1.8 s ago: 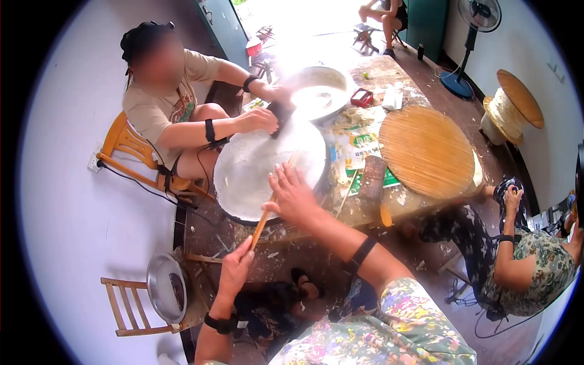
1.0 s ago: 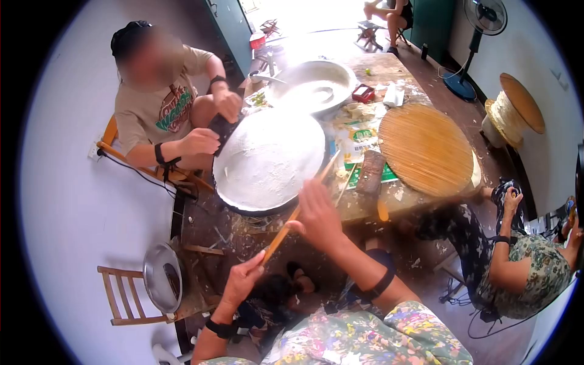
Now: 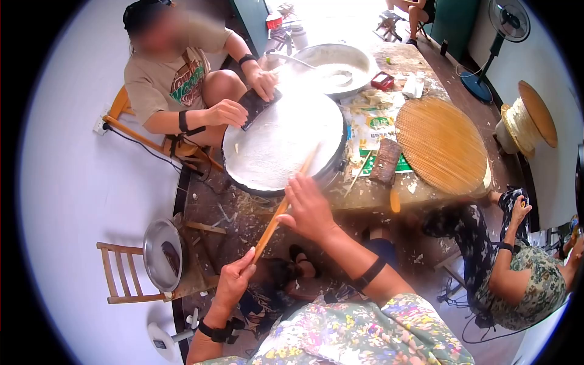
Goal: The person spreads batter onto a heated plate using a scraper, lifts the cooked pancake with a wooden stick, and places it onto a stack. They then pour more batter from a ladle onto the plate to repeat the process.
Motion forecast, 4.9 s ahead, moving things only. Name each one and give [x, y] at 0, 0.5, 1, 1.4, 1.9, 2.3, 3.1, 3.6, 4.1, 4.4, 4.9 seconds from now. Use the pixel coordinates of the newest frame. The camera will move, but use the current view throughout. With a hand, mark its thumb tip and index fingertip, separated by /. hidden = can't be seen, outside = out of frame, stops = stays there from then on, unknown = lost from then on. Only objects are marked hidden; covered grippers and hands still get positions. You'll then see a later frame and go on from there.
long wooden stick: [281, 210] [285, 235] [283, 242] [288, 239] [276, 217] [256, 232] [225, 271] [264, 254] [242, 257] [236, 266] [226, 272]
left hand: [254, 267]/[253, 248] [261, 289]/[262, 272] [264, 296]/[262, 278] [274, 285]/[281, 269] [266, 271]/[274, 259] [254, 279]/[263, 271] [239, 324]/[236, 310] [261, 304]/[265, 289] [247, 307]/[251, 293] [248, 313]/[248, 301] [227, 334]/[214, 328]
right hand: [279, 218]/[290, 185] [281, 239]/[292, 205] [284, 245]/[288, 216] [276, 226]/[280, 194] [252, 204]/[254, 174] [233, 219]/[231, 191] [214, 283]/[197, 256] [247, 237]/[243, 208] [224, 241]/[217, 216] [220, 254]/[209, 228] [248, 238]/[243, 209]

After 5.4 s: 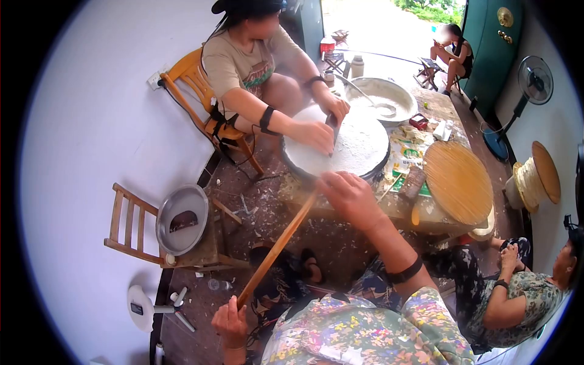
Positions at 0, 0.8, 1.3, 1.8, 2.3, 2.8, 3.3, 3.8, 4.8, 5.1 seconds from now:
long wooden stick: [276, 249] [262, 234] [241, 232] [272, 227] [299, 211] [327, 201] [325, 203] [325, 206] [327, 209] [325, 212]
left hand: [245, 305]/[233, 296] [247, 299]/[236, 290] [242, 298]/[234, 291] [258, 294]/[253, 285] [287, 277]/[282, 265] [304, 267]/[301, 249] [303, 266]/[298, 247] stops
right hand: [330, 195]/[325, 183] [428, 336]/[408, 330] outside [299, 224]/[296, 213] [322, 212]/[326, 195] [337, 204]/[344, 182] [327, 210]/[331, 186] [324, 213]/[327, 191] [327, 217]/[331, 196] [327, 217]/[332, 196]

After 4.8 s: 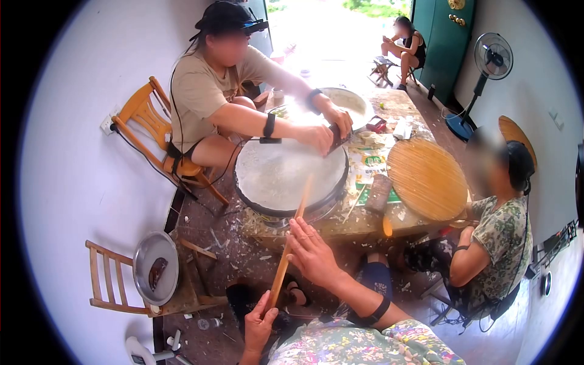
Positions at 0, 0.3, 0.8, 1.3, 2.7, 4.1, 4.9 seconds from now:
long wooden stick: [288, 246] [287, 250] [281, 240] [286, 177] [312, 237] [306, 212] [301, 202]
left hand: [277, 310]/[268, 293] [274, 309]/[265, 291] [265, 296]/[259, 277] [271, 202]/[273, 191] [296, 288]/[292, 276] [274, 245]/[276, 227] [285, 240]/[283, 223]
right hand: [290, 256]/[289, 234] [290, 256]/[290, 234] [287, 246]/[285, 222] [296, 168]/[300, 152] [314, 238]/[321, 214] [307, 214]/[318, 193] [299, 199]/[306, 182]

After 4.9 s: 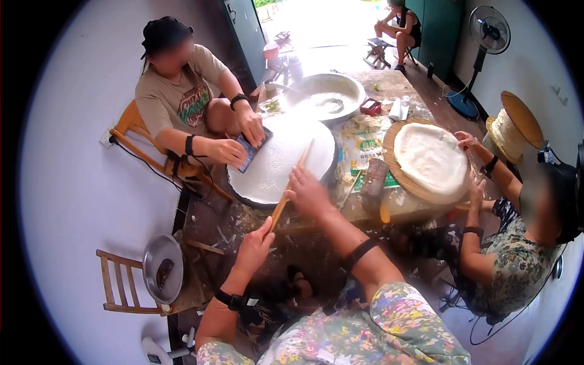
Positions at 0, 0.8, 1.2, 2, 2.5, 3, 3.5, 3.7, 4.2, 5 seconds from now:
long wooden stick: [287, 194] [282, 231] [299, 220] [316, 213] [304, 211] [267, 243] [244, 263] [244, 261] [251, 265] [277, 262]
left hand: [272, 235]/[269, 217] [274, 286]/[272, 274] [290, 285]/[290, 270] [315, 258]/[315, 244] [310, 241]/[309, 234] [279, 278]/[277, 270] [248, 326]/[246, 313] [249, 327]/[247, 315] [256, 329]/[250, 315] [260, 326]/[255, 314]
right hand: [286, 192]/[292, 173] [283, 232]/[287, 211] [309, 242]/[300, 229] [317, 191]/[328, 176] [305, 184]/[309, 168] [264, 217]/[266, 198] [248, 270]/[252, 255] [250, 276]/[253, 266] [259, 279]/[257, 265] [259, 294]/[251, 274]

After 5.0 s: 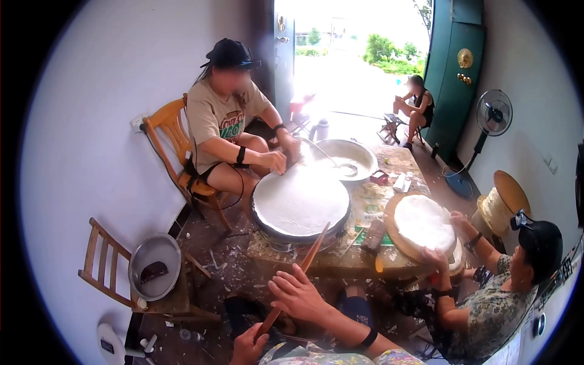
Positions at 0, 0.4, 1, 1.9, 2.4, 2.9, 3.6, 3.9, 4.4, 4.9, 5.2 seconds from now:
long wooden stick: [297, 278] [305, 281] [301, 283] [274, 251] [279, 231] [296, 248] [265, 269] [275, 275] [279, 247] [297, 259] [306, 275]
left hand: [266, 334]/[263, 322] [271, 334]/[268, 326] [267, 330]/[265, 317] [260, 296]/[258, 284] [264, 258]/[264, 246] [276, 282]/[276, 268] [253, 315]/[250, 300] [254, 317]/[253, 302] [264, 289]/[262, 277] [278, 300]/[277, 285] [281, 320]/[280, 304]
right hand: [274, 303]/[272, 284] [282, 307]/[283, 287] [292, 303]/[285, 291] [269, 275]/[268, 252] [270, 240]/[279, 222] [286, 263]/[294, 244] [261, 278]/[267, 256] [273, 280]/[278, 262] [271, 253]/[280, 233] [289, 268]/[301, 248] [296, 285]/[309, 265]

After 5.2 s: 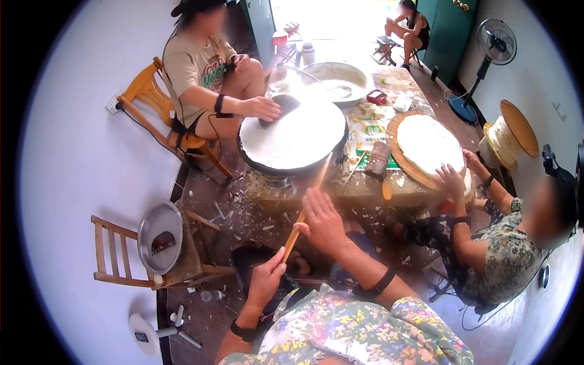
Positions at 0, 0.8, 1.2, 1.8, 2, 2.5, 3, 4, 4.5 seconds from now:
long wooden stick: [305, 212] [329, 169] [264, 219] [217, 211] [220, 211] [226, 213] [240, 195] [322, 158] [391, 173]
thin white pancake: [293, 132] [293, 132] [293, 132] [287, 129] [283, 122] [283, 124] [275, 93] [333, 87] [437, 145]
left hand: [285, 267]/[282, 249] [316, 206]/[314, 192] [244, 265]/[242, 249] [200, 256]/[199, 241] [203, 259]/[201, 244] [212, 263]/[210, 250] [221, 251]/[220, 238] [314, 186]/[315, 176] [368, 203]/[368, 195]
right hand: [295, 225]/[306, 199] [324, 203]/[335, 176] [321, 179]/[316, 161] [308, 156]/[306, 158] [304, 134]/[304, 137] [296, 141]/[296, 145] [286, 74]/[289, 73] [363, 110]/[361, 107] [442, 165]/[442, 167]

